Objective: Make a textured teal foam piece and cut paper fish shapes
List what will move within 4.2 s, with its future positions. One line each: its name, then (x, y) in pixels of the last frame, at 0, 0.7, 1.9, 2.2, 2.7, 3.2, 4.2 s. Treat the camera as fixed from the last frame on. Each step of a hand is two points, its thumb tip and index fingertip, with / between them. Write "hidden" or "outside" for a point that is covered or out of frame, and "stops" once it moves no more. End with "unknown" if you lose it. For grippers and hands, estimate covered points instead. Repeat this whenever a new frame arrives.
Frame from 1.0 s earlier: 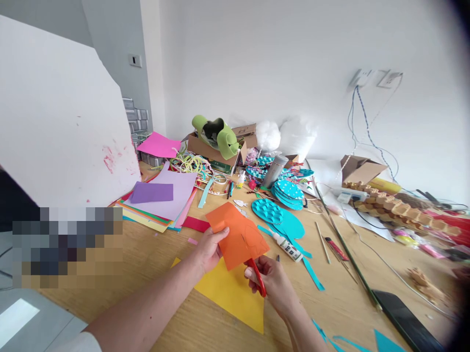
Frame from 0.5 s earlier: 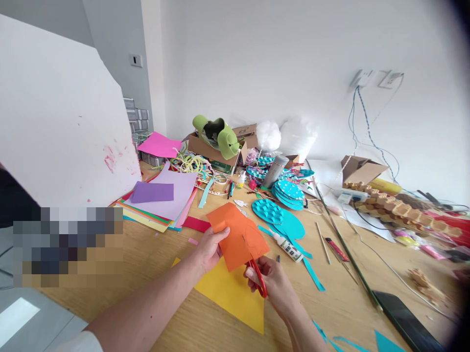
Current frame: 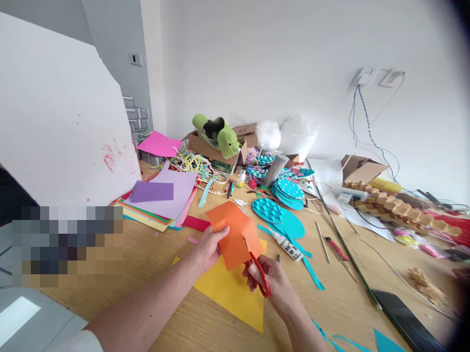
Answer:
large orange paper sheet: (233, 234) (236, 237) (236, 236) (237, 239) (238, 239) (240, 238) (240, 278)
red-handled scissors: (256, 266) (257, 268) (254, 267) (256, 269) (256, 269) (258, 267) (282, 298)
left hand: (234, 227)/(233, 223) (236, 230)/(236, 225) (238, 232)/(236, 226) (239, 233)/(237, 228) (239, 233)/(237, 229) (220, 213)/(228, 213) (237, 256)/(238, 247)
right hand: (246, 266)/(248, 272) (242, 265)/(249, 275) (237, 269)/(246, 273) (239, 271)/(246, 271) (243, 271)/(248, 270) (247, 271)/(251, 270) (262, 300)/(266, 299)

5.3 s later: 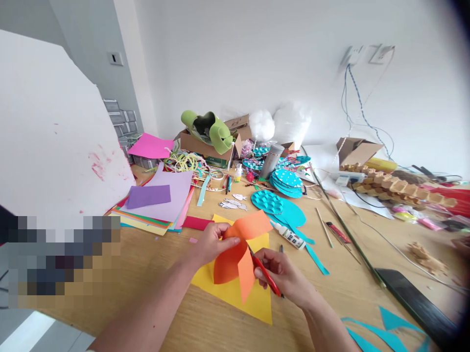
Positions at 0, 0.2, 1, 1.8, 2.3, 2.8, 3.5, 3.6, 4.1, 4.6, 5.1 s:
large orange paper sheet: (234, 264) (234, 265) (239, 274) (236, 271) (236, 273) (232, 277) (229, 288) (235, 292) (220, 261) (216, 321) (205, 328)
red-handled scissors: (263, 270) (263, 269) (265, 270) (261, 267) (260, 269) (258, 267) (259, 266) (262, 261) (276, 261) (262, 284) (267, 285)
left hand: (242, 240)/(230, 244) (243, 240)/(228, 245) (248, 244)/(231, 249) (244, 242)/(236, 246) (247, 243)/(233, 248) (247, 247)/(234, 251) (247, 258)/(234, 258) (245, 263)/(230, 260) (214, 230)/(212, 232) (229, 283)/(221, 287) (225, 298)/(218, 305)
right hand: (251, 272)/(256, 271) (252, 269)/(255, 270) (253, 272)/(255, 273) (247, 264)/(256, 272) (244, 265)/(254, 272) (242, 266)/(253, 271) (244, 262)/(255, 268) (249, 260)/(257, 264) (267, 261)/(276, 263) (271, 295)/(264, 285) (271, 290)/(271, 291)

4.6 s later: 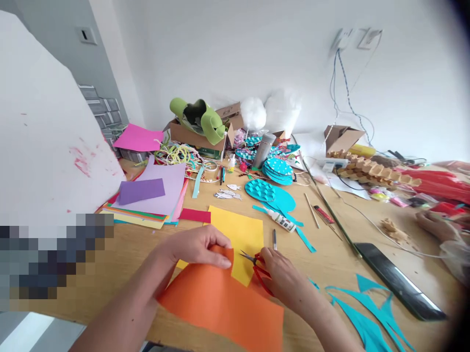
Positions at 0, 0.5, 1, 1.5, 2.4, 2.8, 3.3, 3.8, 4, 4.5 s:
large orange paper sheet: (219, 303) (206, 309) (201, 307) (189, 302) (190, 299) (208, 265) (193, 290) (189, 271) (198, 280) (212, 291)
red-handled scissors: (258, 266) (263, 266) (241, 210) (204, 206) (200, 199) (238, 206) (234, 239) stops
small orange paper rectangle: (258, 285) (255, 285) (227, 220) (194, 211) (196, 206) (202, 202) stops
pale teal paper strip: (198, 182) (198, 182) (198, 182) (198, 182) (198, 182) (198, 182) (198, 182) (216, 179) (225, 178) (299, 221)
left hand: (229, 268)/(221, 272) (226, 282)/(219, 289) (220, 280)/(217, 282) (215, 281)/(215, 283) (218, 274)/(215, 278) (213, 241)/(215, 246) (208, 261)/(213, 268) (200, 257)/(207, 265) (202, 259)/(207, 266) (214, 256)/(216, 261)
right hand: (266, 274)/(260, 267) (266, 270)/(267, 271) (227, 216)/(238, 212) (202, 210)/(207, 205) (201, 200)/(203, 196) (227, 210)/(235, 209) (213, 210)/(217, 215) unknown

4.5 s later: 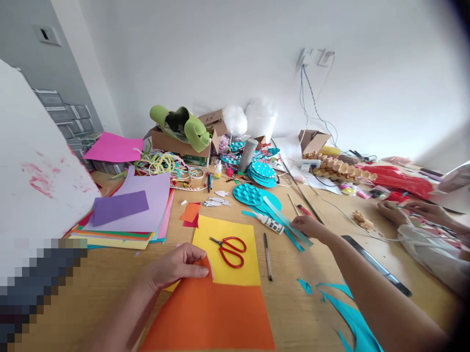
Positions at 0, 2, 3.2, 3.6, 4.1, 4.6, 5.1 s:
large orange paper sheet: (209, 316) (126, 206) (121, 210) stops
red-handled scissors: (228, 248) (225, 250) (300, 266) (283, 258) stops
yellow paper sheet: (226, 256) (226, 256) (227, 264) (225, 268) (226, 271) stops
left hand: (209, 273)/(211, 278) (103, 205)/(96, 196) (208, 315)/(218, 275) (206, 315)/(214, 278) (235, 269)/(227, 265) (231, 270)/(226, 266) (231, 270)/(226, 263)
right hand: (288, 223)/(296, 227) (241, 253)/(228, 245) (262, 250)/(260, 246) (233, 249)/(235, 232) (232, 255)/(229, 241) (206, 213)/(201, 208) (190, 211)/(188, 208)

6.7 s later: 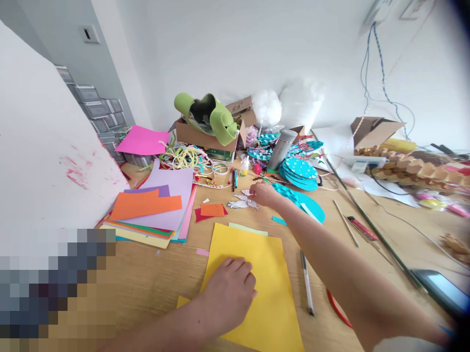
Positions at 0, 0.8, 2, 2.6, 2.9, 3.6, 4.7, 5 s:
yellow paper sheet: (250, 286) (250, 286) (250, 286) (250, 286) (250, 286) (247, 280) (235, 287) (237, 289)
notched pink paper sheet: (203, 252) (203, 252) (203, 252) (203, 252) (203, 252) (203, 252) (203, 252) (266, 273)
left hand: (257, 291)/(251, 282) (257, 291)/(251, 282) (255, 289)/(252, 284) (256, 290)/(252, 284) (255, 290)/(252, 283) outside/(251, 289) (231, 263)/(220, 270) (230, 266)/(220, 271)
right hand: (249, 198)/(250, 194) (246, 201)/(245, 195) (254, 207)/(255, 202) (255, 194)/(251, 193) (255, 207)/(255, 205) (266, 246)/(280, 254) (270, 234)/(268, 237) (266, 258)/(272, 251)

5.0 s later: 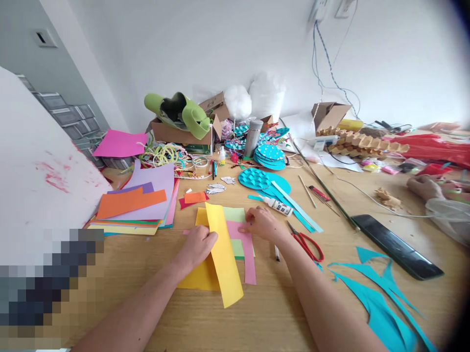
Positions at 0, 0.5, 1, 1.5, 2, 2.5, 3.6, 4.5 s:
yellow paper sheet: (220, 254) (220, 255) (221, 254) (229, 250) stops
notched pink paper sheet: (244, 239) (243, 240) (243, 240) (189, 231) stops
small white paper fish cutout: (229, 181) (229, 181) (229, 181) (229, 181) (229, 181) (229, 181) (229, 180) (234, 190)
left hand: (212, 236)/(203, 240) (213, 236)/(202, 240) (216, 234)/(204, 240) (239, 254)/(237, 244) stops
right hand: (243, 228)/(248, 222) (242, 231)/(245, 224) (242, 229)/(245, 227) (251, 220)/(247, 223) (247, 199)/(247, 201) (235, 197)/(233, 198) (235, 179)/(229, 178) (240, 191)/(233, 188)

